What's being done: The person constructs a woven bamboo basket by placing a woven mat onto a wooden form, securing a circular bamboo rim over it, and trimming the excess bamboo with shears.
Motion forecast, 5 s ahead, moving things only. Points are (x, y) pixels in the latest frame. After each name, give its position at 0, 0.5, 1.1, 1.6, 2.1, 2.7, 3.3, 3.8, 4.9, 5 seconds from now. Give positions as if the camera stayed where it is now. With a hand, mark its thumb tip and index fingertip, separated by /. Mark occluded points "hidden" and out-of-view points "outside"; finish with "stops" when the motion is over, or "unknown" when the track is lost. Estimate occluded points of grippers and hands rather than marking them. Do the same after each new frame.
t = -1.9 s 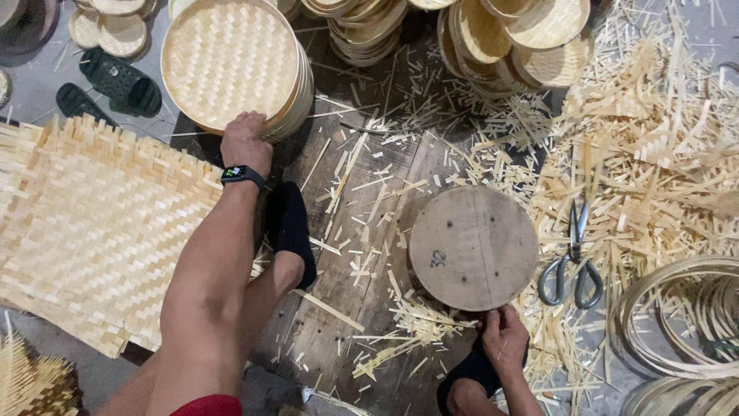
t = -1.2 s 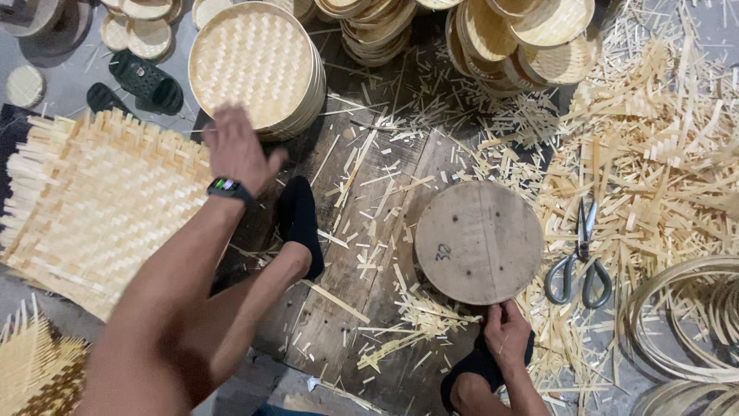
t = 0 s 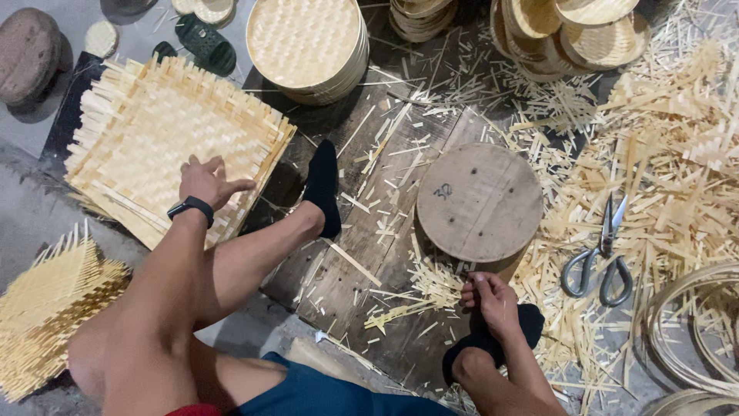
woven bamboo mat: (179, 150) (179, 148) (485, 193) (496, 223) (497, 219) (504, 219) (503, 214) (512, 224) stops
bamboo rim hoop: hidden hidden hidden hidden hidden outside outside outside (653, 254) (646, 253)
left hand: (251, 187)/(219, 171) (253, 160)/(254, 158) (485, 266)/(487, 268) (434, 204)/(429, 197) (433, 203)/(427, 195) (461, 259)/(494, 248) (463, 270)/(497, 242) (539, 249)/(545, 214) (497, 204)/(501, 232) (491, 203)/(497, 229)
right hand: (478, 275)/(469, 275) (478, 276)/(470, 276) (566, 267)/(546, 262) (539, 264)/(543, 260) (539, 260)/(543, 259) (544, 264)/(546, 264) (665, 355)/(691, 359) outside (738, 285)/(688, 276) (732, 283)/(672, 268)

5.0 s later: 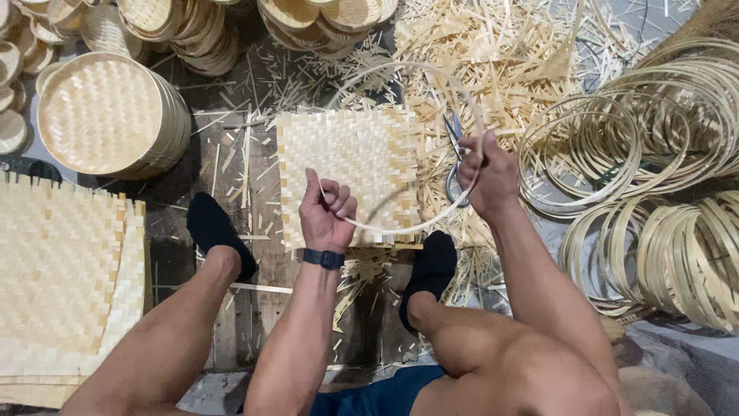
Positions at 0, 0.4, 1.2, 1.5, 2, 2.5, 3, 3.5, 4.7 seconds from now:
bamboo rim hoop: (401, 148) (394, 138) (367, 178) (342, 151) (347, 176) (349, 180) (350, 180) (347, 181) (355, 163)
left hand: (304, 171)/(321, 190) (400, 201)/(389, 188) (283, 149)/(298, 164) (267, 152)/(278, 164) (294, 185)/(290, 180) (298, 186)/(292, 181) (300, 187)/(294, 184) (298, 186)/(293, 183) (359, 117)/(356, 123)
right hand: (495, 131)/(463, 142) (498, 91)/(466, 110) (443, 117)/(432, 136) (423, 156)/(425, 143) (409, 182)/(415, 174) (408, 181)/(410, 175) (410, 181)/(416, 175) (409, 181)/(412, 177) (378, 123)/(377, 122)

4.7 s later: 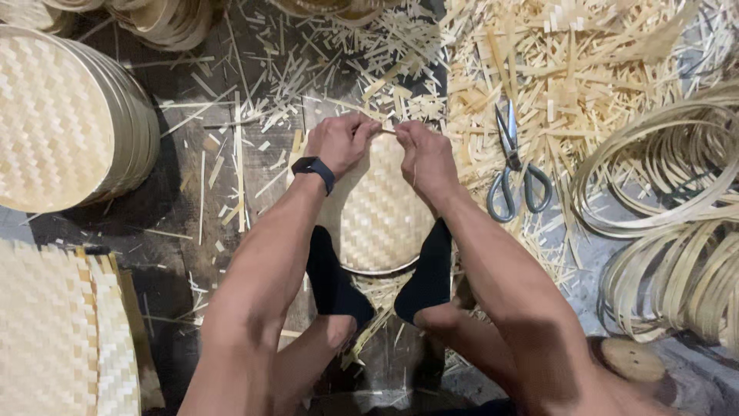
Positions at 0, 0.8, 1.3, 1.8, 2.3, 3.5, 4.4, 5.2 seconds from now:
round wooden form: hidden hidden hidden hidden hidden (383, 195) (396, 208) (378, 201)
woven bamboo mat: (376, 199) (380, 204) (373, 205) (368, 222) (368, 222) (386, 200) (395, 209) (378, 205)
bamboo rim hoop: (376, 201) (381, 209) (377, 202) (368, 222) (368, 222) (386, 198) (397, 209) (380, 202)
metal shears: (513, 163) (513, 163) (513, 163) (513, 163) (513, 163) (513, 163) (513, 163) (464, 205)
left hand: (376, 123)/(370, 126) (371, 117)/(367, 120) (316, 148)/(320, 164) (256, 178)/(261, 187) (277, 200)/(273, 202) (385, 226)/(347, 200) (369, 217)/(355, 174) (404, 231)/(405, 196)
right hand: (402, 132)/(400, 129) (412, 127)/(416, 127) (330, 134)/(358, 151) (444, 166)/(436, 151) (476, 239)/(481, 224) (404, 200)/(396, 167) (460, 196)/(468, 174) (444, 232)/(448, 231)

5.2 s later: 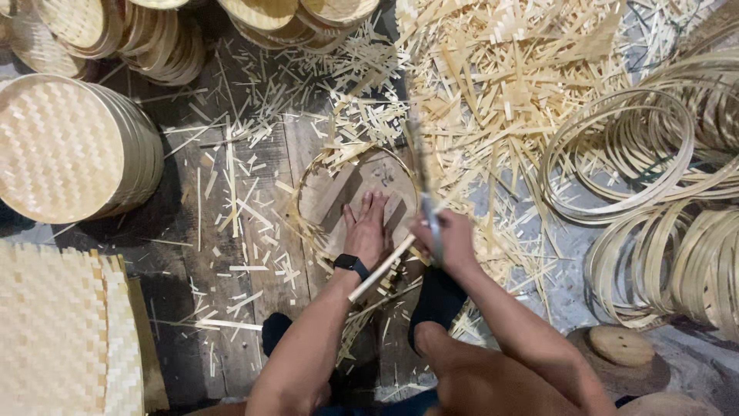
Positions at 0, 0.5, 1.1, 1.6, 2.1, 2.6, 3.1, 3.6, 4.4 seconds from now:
metal shears: (425, 196) (457, 232) (433, 199) (447, 179) (438, 188) (446, 182) (444, 177) (436, 170) (435, 178)
left hand: (384, 230)/(382, 197) (393, 223)/(377, 184) (393, 226)/(378, 183) (392, 230)/(380, 185) (387, 234)/(388, 189) (378, 240)/(391, 197) (374, 235)/(394, 209) (377, 248)/(389, 229) (397, 201)/(345, 182)
right hand: (410, 224)/(417, 224) (446, 242)/(476, 227) (437, 215)/(464, 205) (440, 195)/(478, 190) (459, 201)/(469, 190) (461, 191)/(473, 182) (456, 193)/(478, 182) (444, 186)/(471, 169) (449, 198)/(471, 188)

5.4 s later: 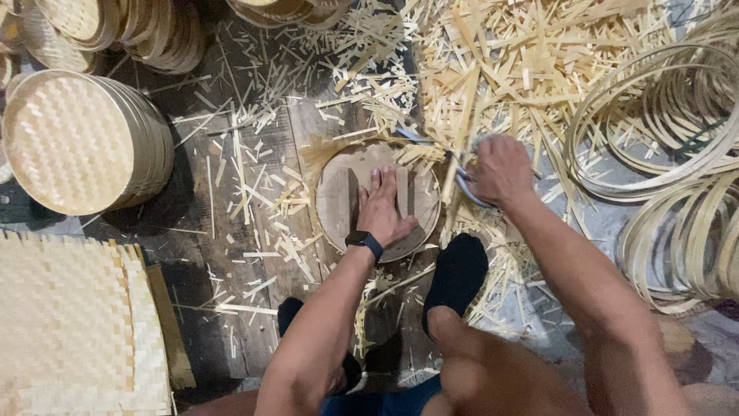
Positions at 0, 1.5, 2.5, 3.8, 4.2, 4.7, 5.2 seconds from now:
metal shears: (450, 155) (432, 149) (431, 151) (436, 165) (434, 163) (525, 125) (513, 199)
left hand: (413, 221)/(389, 167) (410, 244)/(417, 218) (412, 187)/(356, 176) (407, 247)/(400, 192) (404, 244)/(400, 204) (412, 219)/(394, 184) (405, 204)/(367, 174)
right hand: (463, 173)/(488, 158) (468, 149)/(469, 142) (465, 152)/(470, 146) (455, 169)/(470, 148) (458, 177)/(475, 158) (502, 134)/(504, 144) (512, 211)/(517, 204)

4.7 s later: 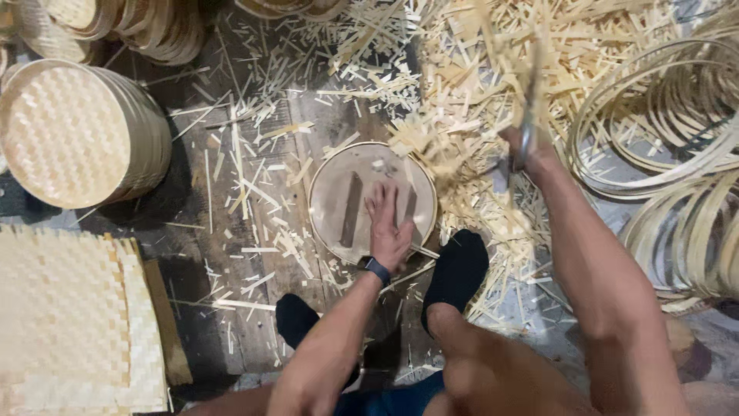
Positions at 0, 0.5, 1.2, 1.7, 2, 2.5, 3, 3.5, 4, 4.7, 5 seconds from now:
round wooden form: (372, 202) (373, 204) (372, 210) (379, 206) (378, 208) (375, 212) (379, 210) (379, 200) (376, 198) (421, 222) (447, 213)
woven bamboo mat: hidden hidden hidden hidden hidden hidden hidden hidden hidden (408, 180) (438, 179)
bamboo rim hoop: (372, 202) (373, 204) (369, 209) (377, 206) (377, 208) (375, 212) (379, 210) (379, 200) (376, 198) (412, 195) (443, 200)
metal shears: (525, 121) (513, 196) (484, 137) (491, 138) stops
left hand: (411, 217)/(393, 181) (404, 201)/(366, 170) (419, 107)/(404, 108) (415, 159)/(413, 154) (416, 150)/(411, 142) (325, 190)/(316, 188) (329, 242)/(331, 245) (342, 238)/(347, 238) (356, 251)/(343, 233) (385, 211)/(380, 179) (403, 206)/(408, 172)
right hand: (502, 131)/(504, 140) (511, 208)/(516, 201) (464, 185)/(476, 178) (431, 206)/(437, 202) (434, 203)/(442, 198) (485, 190)/(484, 187) (433, 225)/(439, 227) (432, 220)/(433, 225) (432, 221)/(444, 211) (416, 222)/(416, 202) (449, 220)/(441, 196)

